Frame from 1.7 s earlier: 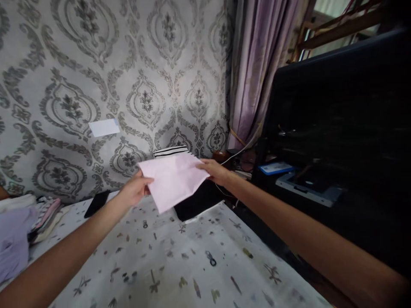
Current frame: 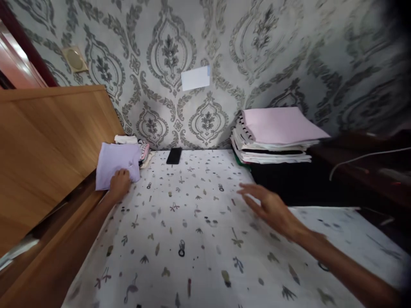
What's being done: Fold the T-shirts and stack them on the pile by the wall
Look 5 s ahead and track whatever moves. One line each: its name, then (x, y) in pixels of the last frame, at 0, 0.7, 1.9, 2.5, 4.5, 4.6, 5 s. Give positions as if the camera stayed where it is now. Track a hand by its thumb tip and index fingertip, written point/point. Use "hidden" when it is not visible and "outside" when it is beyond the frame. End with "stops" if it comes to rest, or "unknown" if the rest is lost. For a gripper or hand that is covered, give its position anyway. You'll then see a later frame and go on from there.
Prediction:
lavender Adidas T-shirt: (118, 164) (214, 220) (199, 177) (179, 204) (170, 238) stops
left hand: (130, 179)/(132, 177) outside (145, 116)/(145, 111) (121, 207)/(120, 209) unknown
right hand: (241, 195)/(235, 193) (227, 241)/(227, 231) unknown

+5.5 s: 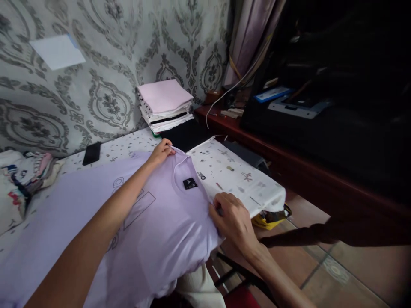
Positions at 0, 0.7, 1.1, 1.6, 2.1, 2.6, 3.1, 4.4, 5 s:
lavender Adidas T-shirt: (110, 224) (127, 218) (127, 220) (126, 219) (128, 217) (121, 219) (121, 220) (120, 218) (124, 213)
left hand: (172, 149)/(173, 146) (100, 171)/(106, 167) (81, 177)/(87, 173) (60, 174)/(64, 172) (78, 181)/(78, 174) (98, 169)/(102, 169) (137, 168)/(137, 167) (140, 175)/(144, 165) (51, 212)/(50, 203)
right hand: (213, 204)/(216, 210) (149, 153)/(147, 151) (150, 155)/(148, 156) (151, 155)/(148, 155) (150, 155)/(147, 154) (146, 165)/(143, 167) (157, 162)/(155, 157) (151, 157)/(144, 151) (157, 177)/(154, 170)

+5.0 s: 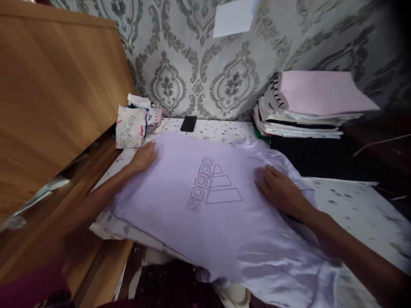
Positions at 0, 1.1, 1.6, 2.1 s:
lavender Adidas T-shirt: (202, 190) (200, 196) (198, 200) (198, 200)
left hand: (159, 154)/(158, 147) (119, 187)/(118, 182) unknown

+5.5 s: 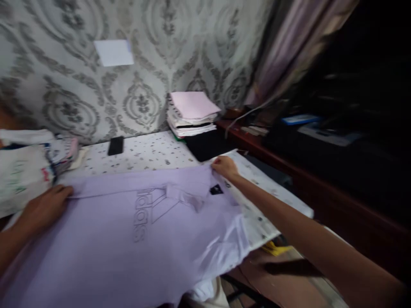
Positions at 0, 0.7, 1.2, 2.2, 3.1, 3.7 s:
lavender Adidas T-shirt: (138, 224) (145, 223) (138, 224) (141, 239) (140, 226) (144, 231)
right hand: (216, 165)/(215, 166) (192, 183)/(188, 175) (185, 201)/(185, 203) (200, 207)/(194, 195) (193, 178)/(196, 166) (237, 215)/(243, 193)

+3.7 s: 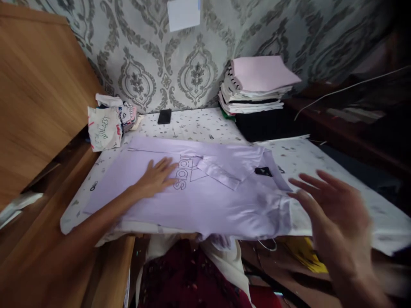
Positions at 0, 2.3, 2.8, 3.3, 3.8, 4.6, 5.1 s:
lavender Adidas T-shirt: (183, 184) (186, 166) (191, 166) (196, 166) (197, 165) (186, 168) (189, 167)
left hand: (175, 176)/(176, 164) (185, 159)/(182, 157) (235, 154)/(228, 152) (230, 150)/(225, 150) unknown
right hand: (291, 187)/(307, 169) (278, 207)/(291, 215) (290, 212)/(287, 214) (296, 210)/(290, 193) (297, 205)/(287, 190) (225, 166)/(223, 154) (224, 166)/(221, 156)

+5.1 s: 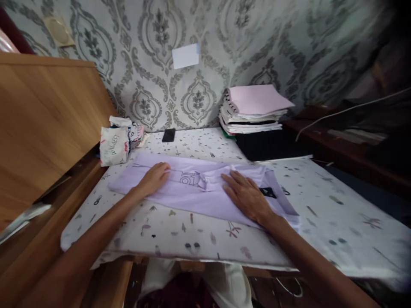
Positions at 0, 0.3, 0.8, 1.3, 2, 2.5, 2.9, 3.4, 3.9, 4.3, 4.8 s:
lavender Adidas T-shirt: (189, 186) (191, 184) (187, 182) (188, 182) (189, 181) (188, 184) (187, 184) (181, 179) (199, 188) (204, 189) (208, 190)
left hand: (168, 173)/(170, 172) (128, 173)/(130, 172) (127, 168)/(126, 168) (121, 174)/(122, 171) (142, 168)/(145, 163) (121, 183)/(116, 183) (120, 177)/(112, 184) (134, 165)/(129, 171) (173, 200)/(185, 199) (187, 203)/(192, 205) (149, 200)/(150, 191)
right hand: (225, 186)/(222, 176) (226, 186)/(221, 176) (174, 207)/(165, 197) (169, 211)/(163, 199) (170, 211)/(163, 200) unknown

